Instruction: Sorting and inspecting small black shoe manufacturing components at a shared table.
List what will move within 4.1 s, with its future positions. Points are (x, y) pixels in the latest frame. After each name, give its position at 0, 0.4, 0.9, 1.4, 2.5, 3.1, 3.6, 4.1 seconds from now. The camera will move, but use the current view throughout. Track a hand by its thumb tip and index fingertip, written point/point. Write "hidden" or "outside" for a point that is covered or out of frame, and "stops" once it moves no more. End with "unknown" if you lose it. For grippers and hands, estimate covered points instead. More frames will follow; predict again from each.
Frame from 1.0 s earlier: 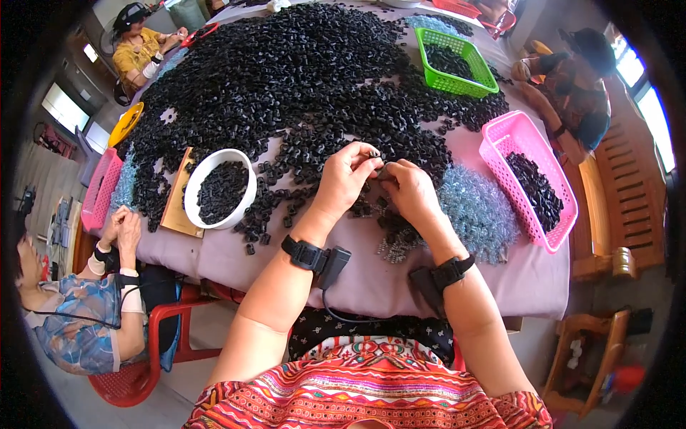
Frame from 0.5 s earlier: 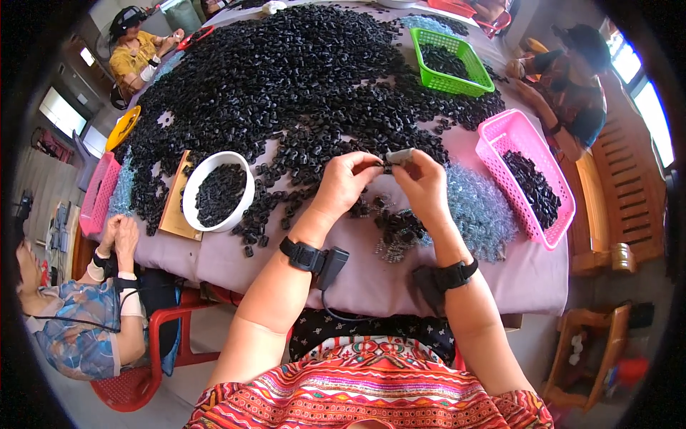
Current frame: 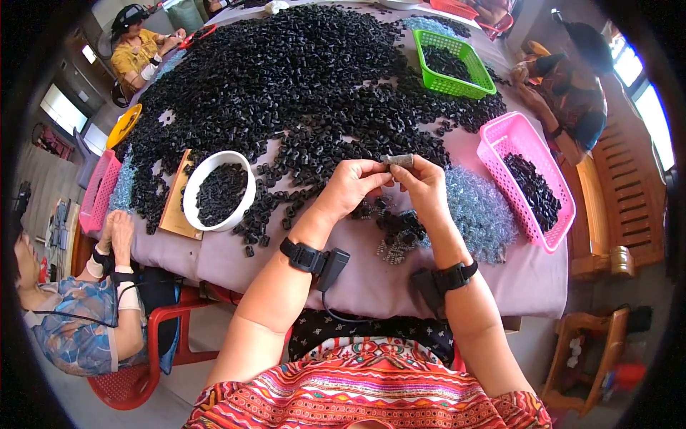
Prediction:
right hand: (393, 169)/(390, 165) (394, 170)/(393, 166) (374, 186)/(380, 159) (383, 182)/(387, 161) (379, 187)/(391, 170) stops

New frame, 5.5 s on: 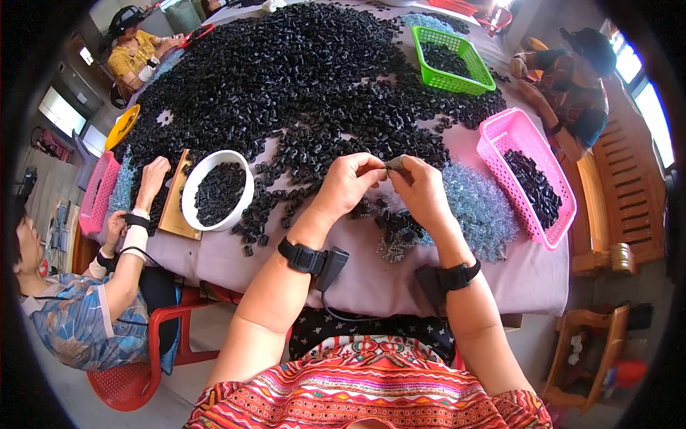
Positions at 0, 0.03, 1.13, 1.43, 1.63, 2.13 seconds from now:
left hand: (385, 173)/(387, 170) (385, 173)/(387, 170) (389, 174)/(392, 179) (388, 173)/(389, 183) stops
right hand: (394, 175)/(395, 172) (394, 174)/(395, 171) (380, 187)/(397, 176) (378, 190)/(396, 177) (378, 189)/(396, 178) (502, 145)/(475, 133)

